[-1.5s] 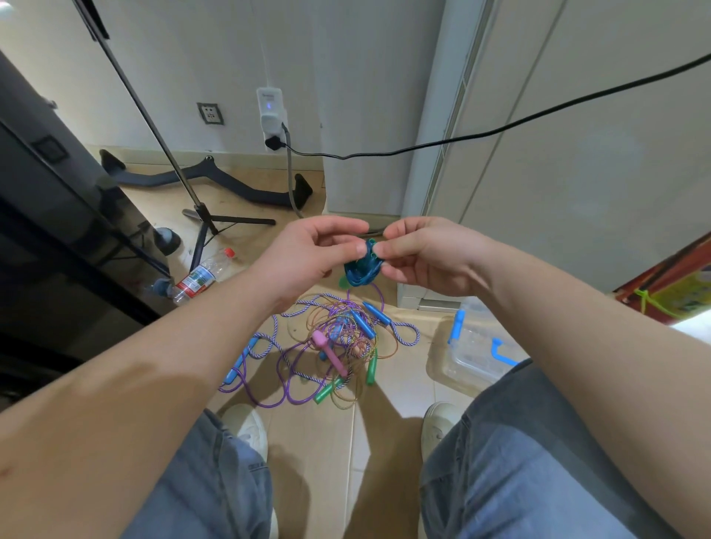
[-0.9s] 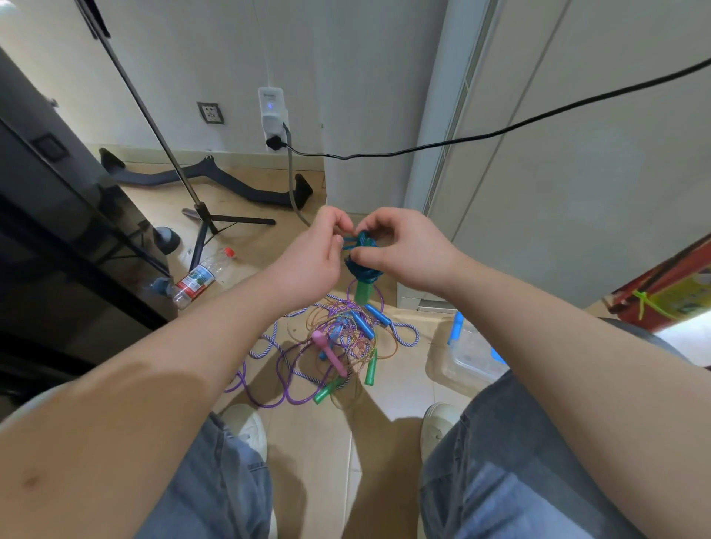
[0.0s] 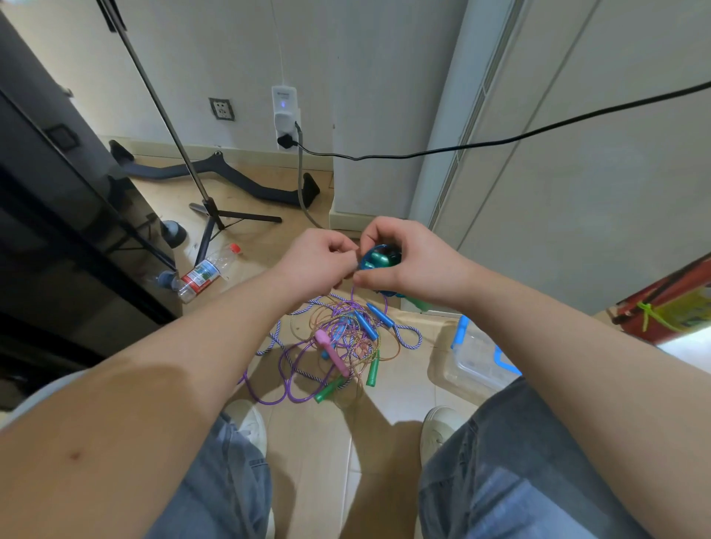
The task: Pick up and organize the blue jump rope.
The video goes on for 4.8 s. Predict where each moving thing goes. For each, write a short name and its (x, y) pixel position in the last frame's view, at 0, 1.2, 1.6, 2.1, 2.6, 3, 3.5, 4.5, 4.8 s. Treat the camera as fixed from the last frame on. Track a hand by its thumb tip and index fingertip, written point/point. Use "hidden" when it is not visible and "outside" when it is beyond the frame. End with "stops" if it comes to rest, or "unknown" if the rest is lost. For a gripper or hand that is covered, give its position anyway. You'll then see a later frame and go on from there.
coiled blue jump rope: (380, 262) (391, 298) (369, 257) (313, 215) outside outside outside outside outside
left hand: (349, 262)/(360, 265) (389, 273)/(394, 275) (355, 225)/(361, 221) (298, 154)/(306, 151) outside unknown
right hand: (352, 280)/(363, 256) (394, 273)/(398, 281) (364, 218)/(366, 225) (309, 162)/(311, 164) outside unknown

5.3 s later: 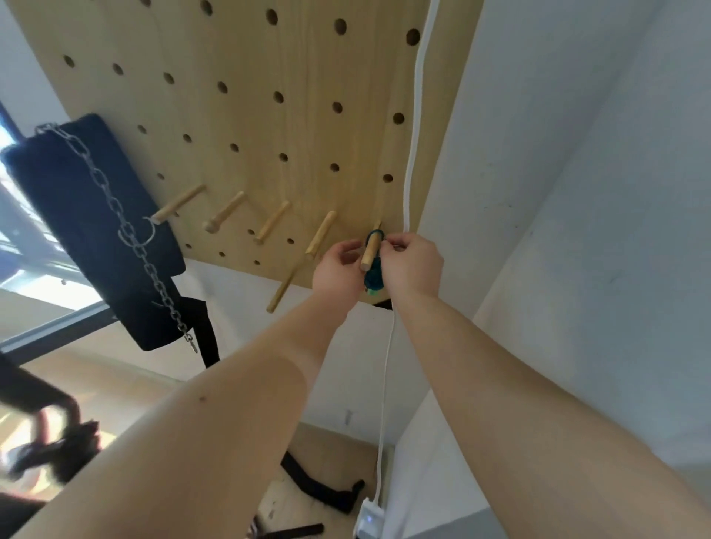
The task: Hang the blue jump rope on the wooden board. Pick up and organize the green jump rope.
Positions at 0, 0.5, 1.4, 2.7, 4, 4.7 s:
left hand: (366, 256)/(362, 242) (336, 410)/(338, 372) outside outside outside outside
right hand: (389, 240)/(382, 237) (393, 404)/(374, 367) outside outside outside outside

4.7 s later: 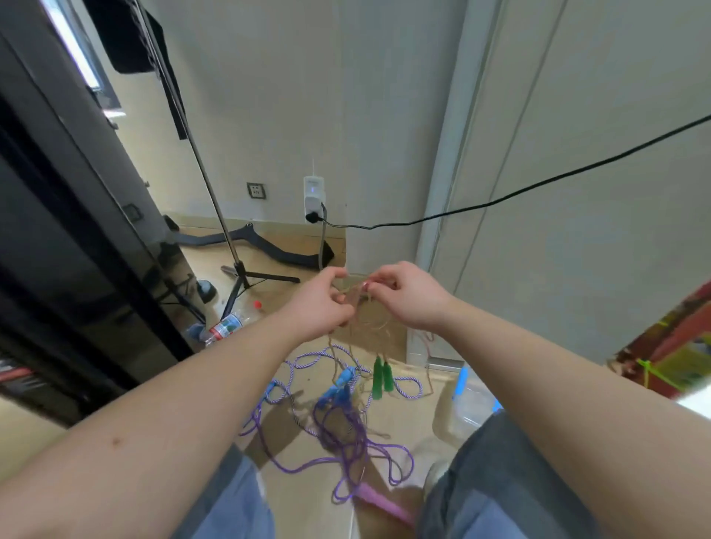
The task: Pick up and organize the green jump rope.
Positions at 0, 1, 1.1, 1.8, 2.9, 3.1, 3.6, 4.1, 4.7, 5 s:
green-handled jump rope with reddish cord: (380, 361) (389, 314) (379, 319) (398, 332) (375, 314) (379, 314) (383, 315) (381, 325) (385, 316) (361, 304)
yellow jump rope with blue handles: (343, 389) (342, 367) stops
left hand: (351, 308)/(351, 272) (357, 273)/(360, 281) (350, 263)/(356, 269) (327, 252)/(327, 277) (377, 305)/(369, 315) (382, 306)/(378, 300) (361, 279)/(364, 288) (339, 247)/(346, 251) (361, 268)/(364, 266) (338, 243)/(342, 241)
right hand: (366, 281)/(366, 289) (366, 262)/(361, 274) (365, 275)/(367, 284) (392, 305)/(391, 305) (366, 256)/(363, 258) (375, 258)/(368, 256) (379, 255)/(377, 255) (371, 314)/(365, 322) (370, 275)/(368, 272) (373, 348)/(366, 355)

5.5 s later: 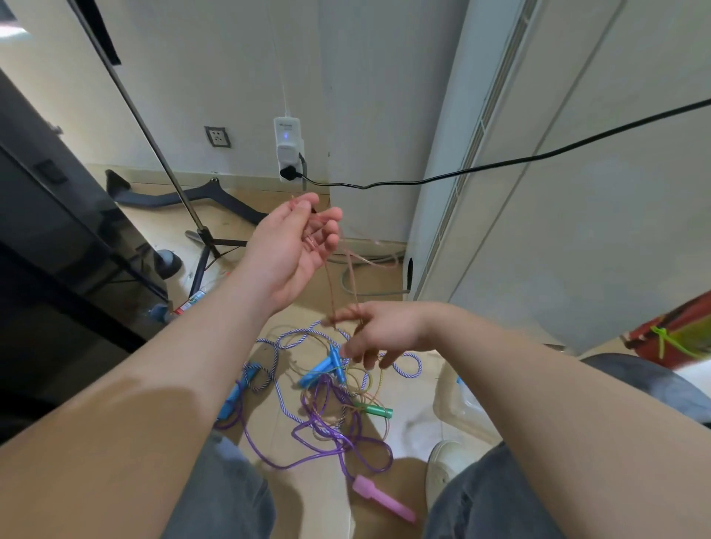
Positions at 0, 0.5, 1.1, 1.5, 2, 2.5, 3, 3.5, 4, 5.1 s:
green-handled jump rope with reddish cord: (350, 300) (361, 340) (376, 324) (406, 357) (384, 331) (389, 356) (378, 335) (392, 335) (389, 309) (343, 287)
left hand: (306, 203)/(316, 200) (370, 287)/(383, 304) (326, 233)/(347, 235) (305, 210)/(322, 222) (358, 291)/(373, 305) (320, 230)/(340, 240) (359, 290)/(372, 300) (337, 242)/(353, 250) (378, 277)/(377, 278) (355, 254)/(363, 257)
right hand: (343, 348)/(327, 334) (380, 209)/(366, 222) (351, 307)/(344, 323) (361, 300)/(355, 313) (382, 231)/(378, 253) (344, 292)/(338, 307) (372, 226)/(367, 239) (349, 294)/(350, 302) (363, 247)/(351, 264) (352, 266)/(348, 297)

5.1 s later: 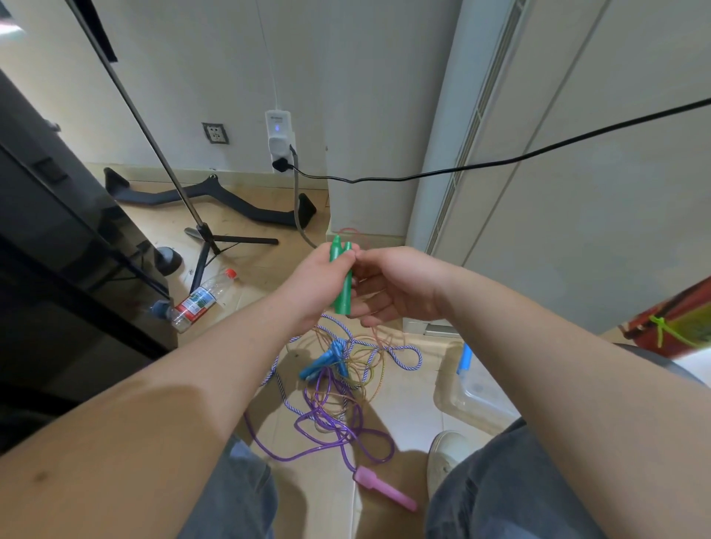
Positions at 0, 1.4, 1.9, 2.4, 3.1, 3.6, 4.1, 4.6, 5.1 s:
green-handled jump rope with reddish cord: (342, 278) (351, 256) (361, 284) (333, 312) (371, 305) (332, 320) (336, 309) (377, 284) (349, 325)
left hand: (354, 245)/(361, 247) (338, 266)/(344, 264) (373, 308)/(360, 318) (337, 273)/(321, 301) (375, 311)/(344, 325) (330, 277)/(319, 302) (317, 306)/(320, 316) (355, 312)/(343, 332) (350, 289)/(332, 317)
right hand: (350, 256)/(347, 287) (342, 269)/(343, 283) (381, 297)/(381, 292) (338, 323)/(350, 318) (403, 309)/(390, 306) (335, 333)/(351, 329) (329, 325)/(353, 326) (373, 296)/(404, 301) (360, 341)/(377, 329)

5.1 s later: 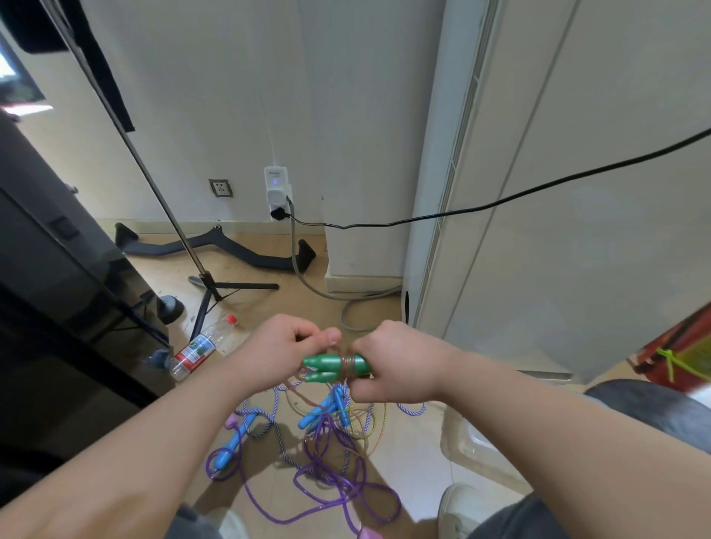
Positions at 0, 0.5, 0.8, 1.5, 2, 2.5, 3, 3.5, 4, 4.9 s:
green-handled jump rope with reddish cord: (341, 368) (366, 327) (350, 337) (341, 359) (374, 345) (353, 314) (341, 376) (377, 308) (332, 352) (325, 377)
left hand: (341, 331)/(324, 360) (355, 354)/(343, 366) (354, 350)/(322, 356) (346, 322)/(323, 359) (365, 349)/(334, 366) (323, 319)/(322, 347) (356, 329)/(322, 350) (359, 338)/(331, 367) (323, 314)/(305, 345) (340, 317)/(311, 351)
right hand: (353, 383)/(369, 371) (363, 344)/(388, 342) (352, 354)/(373, 344) (352, 378)/(370, 367) (396, 356)/(397, 354) (347, 333)/(360, 333) (354, 376)/(360, 366) (380, 323)/(395, 324) (330, 372)/(352, 368) (343, 377)/(351, 365)

